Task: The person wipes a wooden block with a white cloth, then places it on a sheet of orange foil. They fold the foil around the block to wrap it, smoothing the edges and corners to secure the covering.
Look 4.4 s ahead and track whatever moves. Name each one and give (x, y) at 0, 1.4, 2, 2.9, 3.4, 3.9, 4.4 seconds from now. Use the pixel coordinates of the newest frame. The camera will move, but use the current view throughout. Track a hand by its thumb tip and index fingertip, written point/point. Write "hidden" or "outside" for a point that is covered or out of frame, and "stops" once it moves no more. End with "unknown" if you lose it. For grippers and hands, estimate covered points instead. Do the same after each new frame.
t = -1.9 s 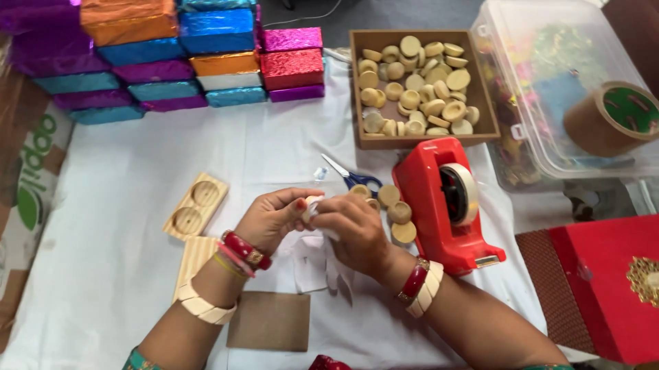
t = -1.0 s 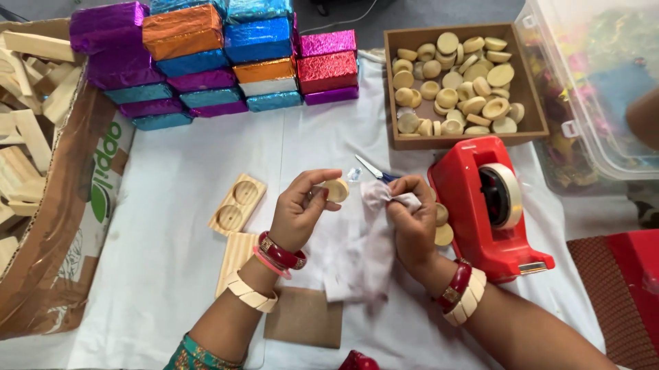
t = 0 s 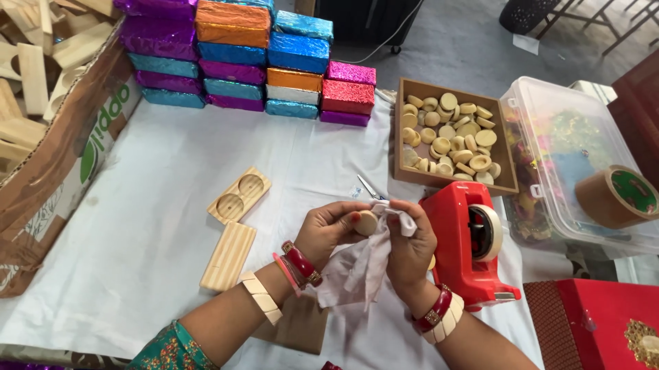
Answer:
white cloth: (362, 259) (361, 291) (361, 295) (351, 307) (342, 327) (344, 328) (362, 311)
small round wooden cup: (364, 222) (311, 184) (261, 180) (301, 179) stops
small round wooden cup: hidden (401, 231) (401, 231) (401, 231) (401, 231) (400, 240) (364, 209)
wooden block with two round recesses: (239, 195) (239, 195) (239, 195) (297, 179) (290, 177) stops
left hand: (357, 216)/(367, 209) (315, 204)/(331, 168) (255, 190)/(262, 176) (284, 186)/(307, 168) (387, 231)/(404, 199) (395, 255)/(400, 226) (362, 225)/(367, 200)
right hand: (390, 218)/(393, 205) (360, 253)/(355, 231) (342, 259)/(339, 246) (330, 272)/(324, 259) (317, 291)/(309, 284) (322, 296)/(311, 291) (352, 264)/(349, 257)

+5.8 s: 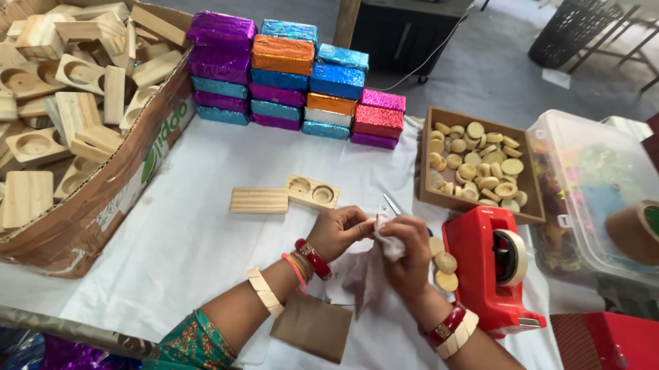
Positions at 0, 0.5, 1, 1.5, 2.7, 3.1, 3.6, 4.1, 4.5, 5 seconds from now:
white cloth: (369, 267) (358, 274) (367, 276) (357, 270) (354, 279) (351, 277) (398, 272) (428, 260) stops
small round wooden cup: (371, 224) hidden hidden hidden (289, 184) (293, 186) (289, 189) (289, 189) (289, 189) hidden
wooden block with two round recesses: (312, 192) (312, 192) (312, 192) (312, 192) (312, 192) (312, 192) (312, 192) (304, 193) (295, 201) (312, 209)
flat striped wooden block: (258, 200) (258, 200) (258, 200) (258, 200) (258, 200) (258, 200) (256, 199) (261, 198) (265, 188) (306, 203)
left hand: (372, 224)/(370, 229) (373, 228)/(383, 233) (364, 243)/(374, 248) (358, 233)/(365, 232) (288, 176)/(287, 175) (292, 182)/(292, 180) (267, 216)/(240, 171) (240, 191)/(225, 169) (274, 185)/(249, 151) (302, 224)/(312, 158)
right hand: (384, 237)/(386, 228) (367, 235)/(365, 217) (371, 238)/(383, 239) (368, 239)/(359, 213) (364, 255)/(351, 236) (354, 254)/(349, 232) (398, 260)/(415, 236) (309, 216)/(322, 179) (305, 221)/(307, 192) (308, 219)/(317, 176)

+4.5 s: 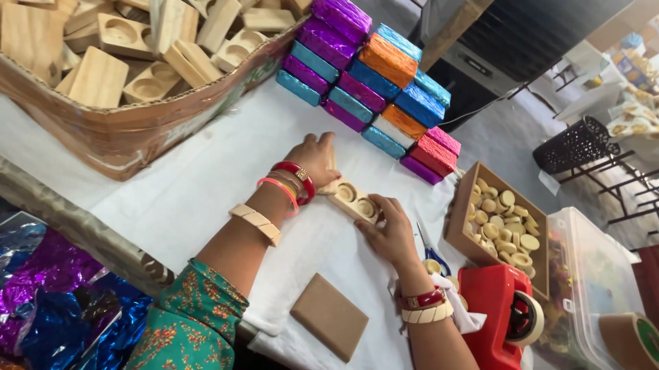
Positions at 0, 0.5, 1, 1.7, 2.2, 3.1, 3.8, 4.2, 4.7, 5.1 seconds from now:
white cloth: (453, 303) (453, 303) (453, 303) (378, 221) (383, 206) (338, 219) (388, 213) (379, 197) (395, 193) (419, 187)
wooden block with two round recesses: (354, 201) (366, 216) (360, 215) (361, 208) (356, 211) hidden (355, 205) (366, 220) (368, 210) (369, 203)
flat striped wooden block: (326, 177) (363, 208) (360, 205) (361, 196) (358, 201) (363, 192) (359, 197) (369, 213) (372, 203) (373, 195)
left hand: (337, 178)/(326, 137) (349, 225)/(389, 169) (349, 225)/(369, 163) (332, 219)/(340, 188) (331, 220)/(338, 189) (335, 211)/(351, 178) (334, 204)/(368, 162) (345, 215)/(378, 157) (363, 184)/(369, 179) (366, 206)/(362, 181)
right hand: (357, 224)/(368, 198) (359, 223)/(383, 187) (376, 215)/(390, 186) (400, 230)/(395, 210) (391, 222)/(389, 197) (369, 218)/(350, 214) (403, 215)/(395, 205) (385, 207)/(385, 195) (393, 210)/(392, 192) (421, 201)/(427, 183)

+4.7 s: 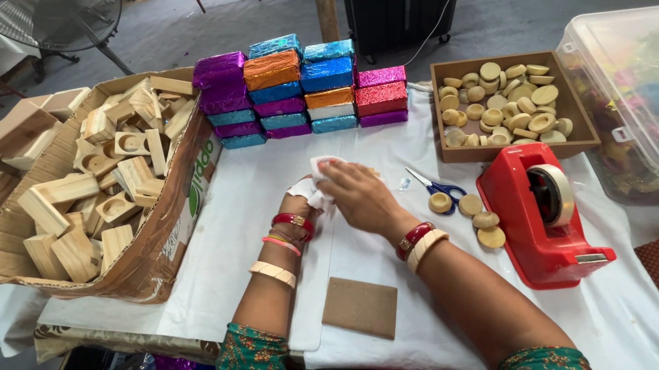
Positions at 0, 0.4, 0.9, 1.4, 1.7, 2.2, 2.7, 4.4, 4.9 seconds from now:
white cloth: (319, 183) (345, 159) (347, 165) (344, 187) (364, 175) (404, 157) (385, 258) (349, 279) hidden
wooden block with two round recesses: (342, 198) (341, 191) (342, 196) (336, 191) (338, 190) (323, 198) (317, 199) (305, 215) (305, 215)
flat striped wooden block: (342, 189) (341, 181) (341, 188) (335, 182) (336, 181) (323, 187) (315, 189) (305, 208) (305, 208)
left hand: (325, 180)/(331, 171) (339, 196)/(325, 177) (344, 208)/(323, 178) (340, 206)/(328, 179) (335, 204)/(322, 178) (308, 200)/(313, 174) (316, 187)/(324, 179) (143, 337)/(128, 331) outside
right hand: (335, 194)/(321, 182) (362, 165)/(355, 147) (377, 169)/(360, 157) (368, 177)/(347, 176) (383, 171)/(374, 162) (410, 148)/(395, 135) (412, 248)/(383, 194) unknown

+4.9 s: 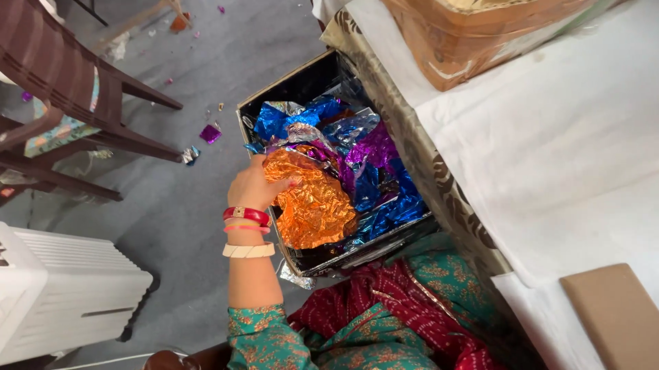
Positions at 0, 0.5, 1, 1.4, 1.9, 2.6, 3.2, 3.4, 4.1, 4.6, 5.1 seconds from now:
orange foil sheet with silver back: hidden hidden (326, 181) (326, 181) (326, 181) (337, 182) (345, 176) (350, 174) (394, 191) (520, 308) outside
large crinkled orange foil sheet: (309, 200) (300, 200) (284, 221) (285, 221) (288, 222) (284, 232) (294, 235) (293, 234) (286, 192) stops
crumpled purple and silver foil sheets: (314, 149) (314, 149) (335, 203) (337, 204) (338, 198) (327, 202) (337, 211) (340, 210) (262, 244) stops
left hand: (291, 179)/(262, 157) (240, 172)/(223, 153) (324, 237)/(309, 169) (321, 235)/(304, 172) (337, 186)/(334, 176) (334, 201)/(325, 197) (339, 201)/(313, 172) (337, 206)/(317, 170) (363, 216)/(335, 142) (479, 280)/(514, 215) (601, 280)/outside

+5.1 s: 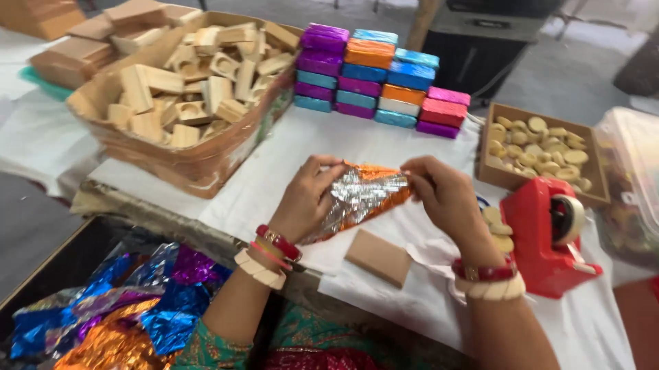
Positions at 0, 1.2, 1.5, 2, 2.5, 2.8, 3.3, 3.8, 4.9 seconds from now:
orange foil sheet with silver back: (360, 195) (384, 143) (374, 156) (386, 145) (386, 146) (385, 150) (383, 152) (384, 148) (390, 146)
left hand: (330, 192)/(345, 169) (358, 156)/(367, 132) (350, 163)/(364, 141) (378, 156)/(376, 153) (370, 189)/(365, 172) (367, 188)/(364, 174) (371, 189)/(368, 177) (369, 178)/(365, 174) (372, 160)/(366, 161)
right hand: (415, 174)/(410, 166) (372, 168)/(361, 154) (375, 184)/(367, 169) (380, 179)/(382, 172) (389, 169)/(389, 163) (386, 174)/(386, 172) (394, 165)/(394, 164) (388, 168)/(392, 156) (379, 173)/(383, 174)

